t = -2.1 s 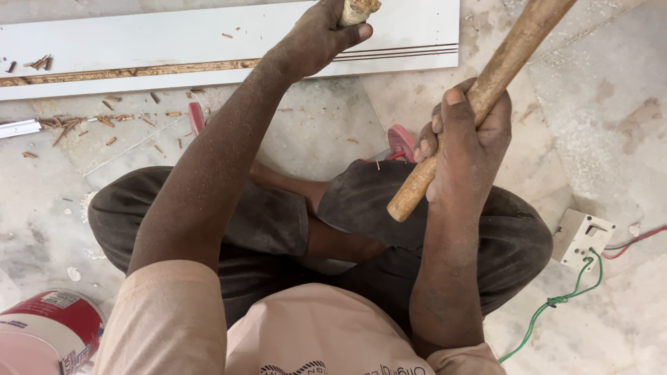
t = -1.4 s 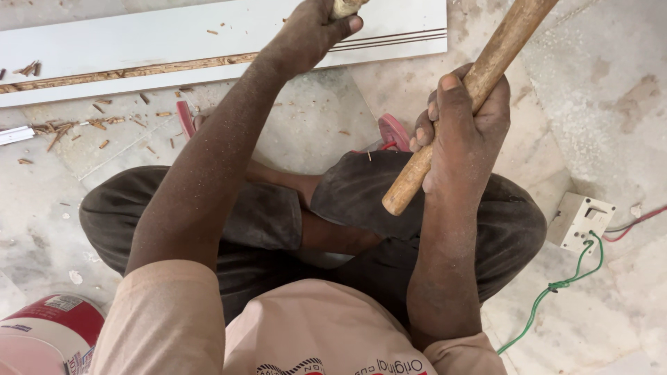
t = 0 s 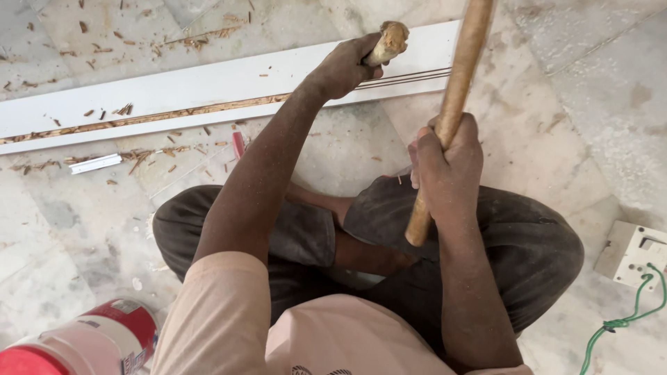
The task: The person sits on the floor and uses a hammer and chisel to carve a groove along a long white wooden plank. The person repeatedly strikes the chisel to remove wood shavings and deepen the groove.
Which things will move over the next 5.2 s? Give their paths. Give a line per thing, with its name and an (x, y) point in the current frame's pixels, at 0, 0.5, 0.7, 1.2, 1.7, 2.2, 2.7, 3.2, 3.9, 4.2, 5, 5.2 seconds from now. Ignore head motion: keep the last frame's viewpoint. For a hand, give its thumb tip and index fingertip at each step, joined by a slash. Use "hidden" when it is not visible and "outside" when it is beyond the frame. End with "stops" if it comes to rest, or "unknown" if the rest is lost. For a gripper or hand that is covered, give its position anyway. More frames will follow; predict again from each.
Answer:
ball-peen hammer with wooden handle: (454, 99) (436, 122) (488, 105) (422, 122) (484, 106) (463, 106) (458, 105) (452, 101) (457, 99) (439, 123) (568, 94) (466, 109)
chisel with worn wooden handle: (381, 52) (389, 53) (388, 54) (372, 54) (372, 37) (380, 40) (381, 44) (382, 45) (389, 42) (389, 42) (403, 39) (405, 38)
left hand: (379, 73)/(389, 43) (388, 73)/(389, 56) (386, 76)/(386, 57) (370, 71)/(368, 53) (378, 56)/(371, 38) (388, 58)/(375, 47) (392, 60)/(376, 53) (392, 59)/(377, 54) (395, 62)/(382, 49) (398, 62)/(388, 44) (403, 58)/(393, 46) (403, 55)/(395, 41)
right hand: (421, 133)/(426, 129) (420, 140)/(424, 140) (445, 138)/(446, 135) (406, 140)/(409, 142) (449, 130)/(451, 132) (435, 130)/(435, 130) (429, 130)/(431, 130) (424, 132)/(425, 130) (426, 152)/(431, 146) (418, 158)/(429, 157) (477, 144)/(496, 136) (444, 166)/(450, 165)

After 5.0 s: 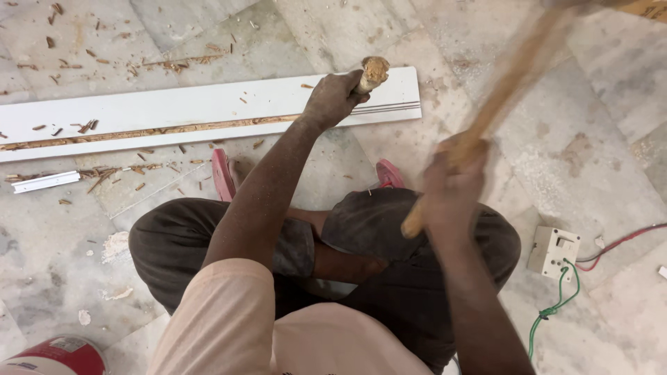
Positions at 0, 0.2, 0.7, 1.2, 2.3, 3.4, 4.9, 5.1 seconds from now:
ball-peen hammer with wooden handle: (494, 104) (424, 124) (456, 120) (422, 156) (423, 154) (412, 149) (407, 146) (406, 146)
chisel with worn wooden handle: (368, 80) (369, 79) (379, 83) (380, 90) (334, 76) (359, 76) stops
left hand: (369, 95)/(360, 85) (369, 92)/(361, 82) (370, 101)/(366, 92) (370, 105)/(369, 95) (335, 92)/(329, 73) (365, 91)/(356, 79) stops
right hand: (437, 145)/(450, 139) (412, 170)/(417, 169) (422, 156)/(424, 157) (408, 173)/(410, 173) (408, 166)/(406, 169) (396, 163)/(396, 166) stops

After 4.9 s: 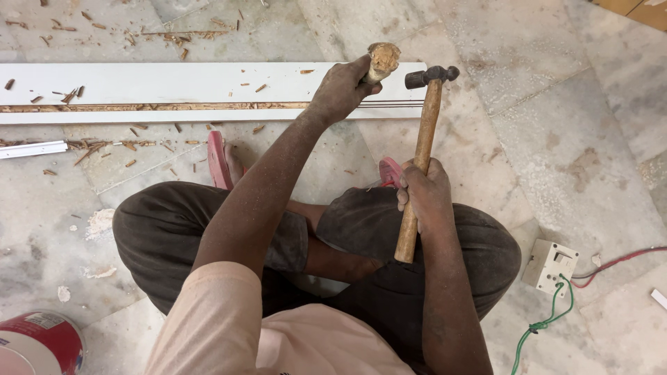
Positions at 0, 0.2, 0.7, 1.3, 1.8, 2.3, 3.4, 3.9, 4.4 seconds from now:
ball-peen hammer with wooden handle: (423, 151) (422, 151) (420, 151) (416, 147) (409, 144) (407, 144) (417, 135) (431, 125) (429, 130)
chisel with worn wooden handle: (377, 69) (376, 67) (371, 55) (369, 68) (360, 62) (362, 64) (379, 66) (380, 62) (389, 62)
left hand: (382, 85)/(371, 72) (380, 83)/(371, 71) (379, 74)/(372, 57) (373, 82)/(359, 72) (366, 77)/(354, 67) (367, 79)/(356, 67) (384, 84)/(375, 68) (384, 80)/(373, 67) (390, 79)/(380, 66)
right hand: (407, 164)/(407, 165) (406, 165)/(405, 168) (404, 166)/(404, 168) (399, 163)/(401, 165) (394, 160)/(395, 163) (391, 160)/(392, 164) (402, 162)/(419, 152) (411, 155)/(419, 145) (427, 148)/(435, 146)

